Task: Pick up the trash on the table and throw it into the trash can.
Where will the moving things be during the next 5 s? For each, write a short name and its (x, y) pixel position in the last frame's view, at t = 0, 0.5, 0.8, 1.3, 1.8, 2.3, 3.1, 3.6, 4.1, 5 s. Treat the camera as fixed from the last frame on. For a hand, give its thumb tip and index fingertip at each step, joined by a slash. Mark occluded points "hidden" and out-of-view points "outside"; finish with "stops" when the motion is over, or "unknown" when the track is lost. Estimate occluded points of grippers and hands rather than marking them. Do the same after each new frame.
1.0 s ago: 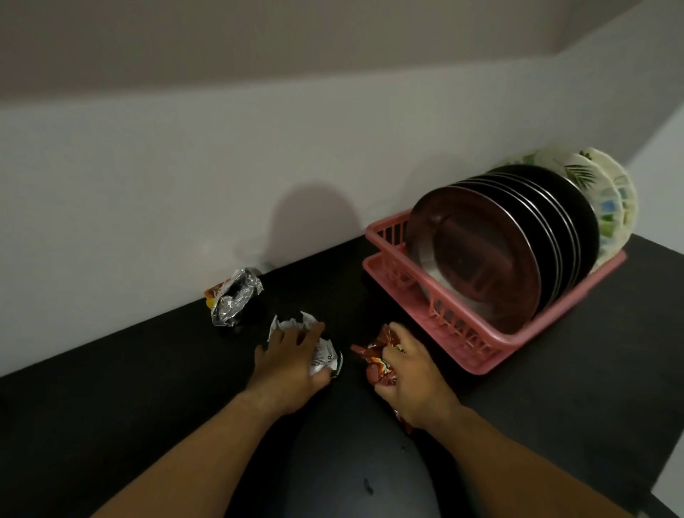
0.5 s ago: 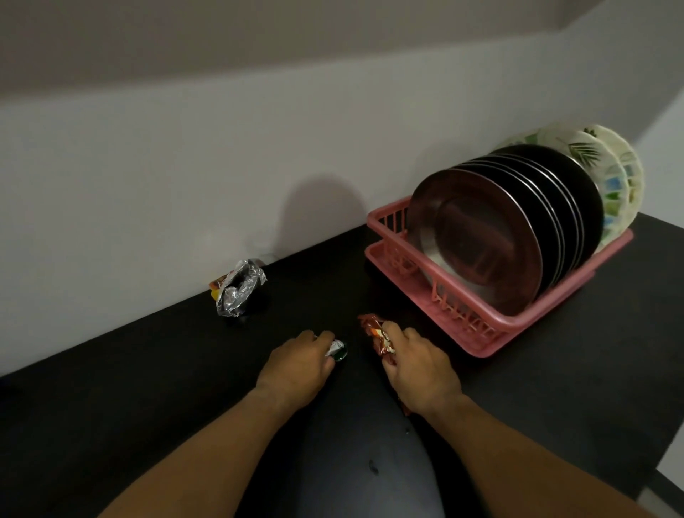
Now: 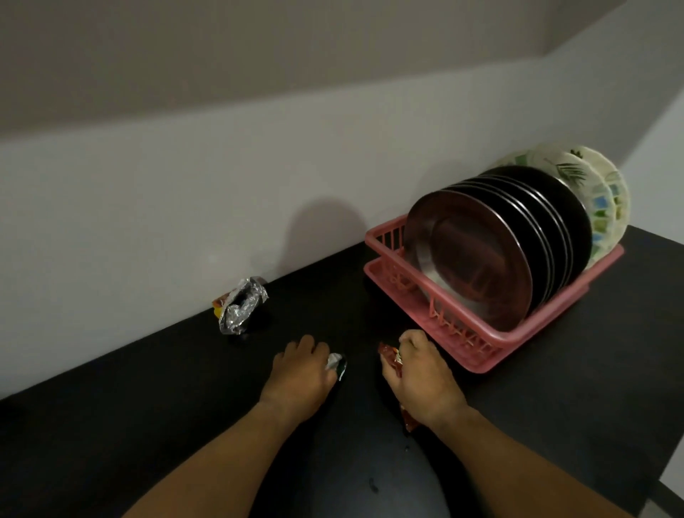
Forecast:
white and green foil wrapper: (336, 365) (405, 385) (466, 403) (642, 453) outside outside outside outside hidden hidden
red snack wrapper: (393, 361) (478, 415) (546, 435) outside outside outside outside outside outside outside
left hand: (335, 364)/(330, 347) (369, 348)/(355, 367) (412, 346)/(393, 388) (651, 487)/(622, 410) outside outside outside outside outside outside
right hand: (380, 358)/(393, 350) (412, 351)/(425, 355) (487, 453)/(480, 333) outside outside outside outside outside outside outside

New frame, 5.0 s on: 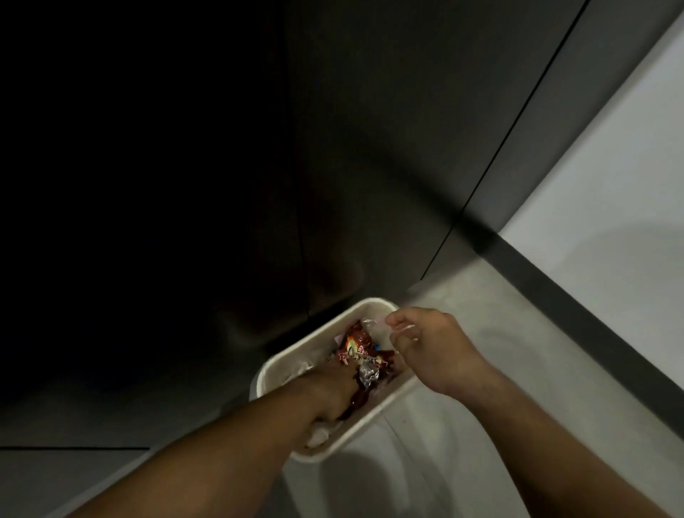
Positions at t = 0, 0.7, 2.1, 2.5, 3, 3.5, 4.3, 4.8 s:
silver and orange foil wrapper: hidden hidden hidden hidden hidden hidden (155, 178) (347, 380)

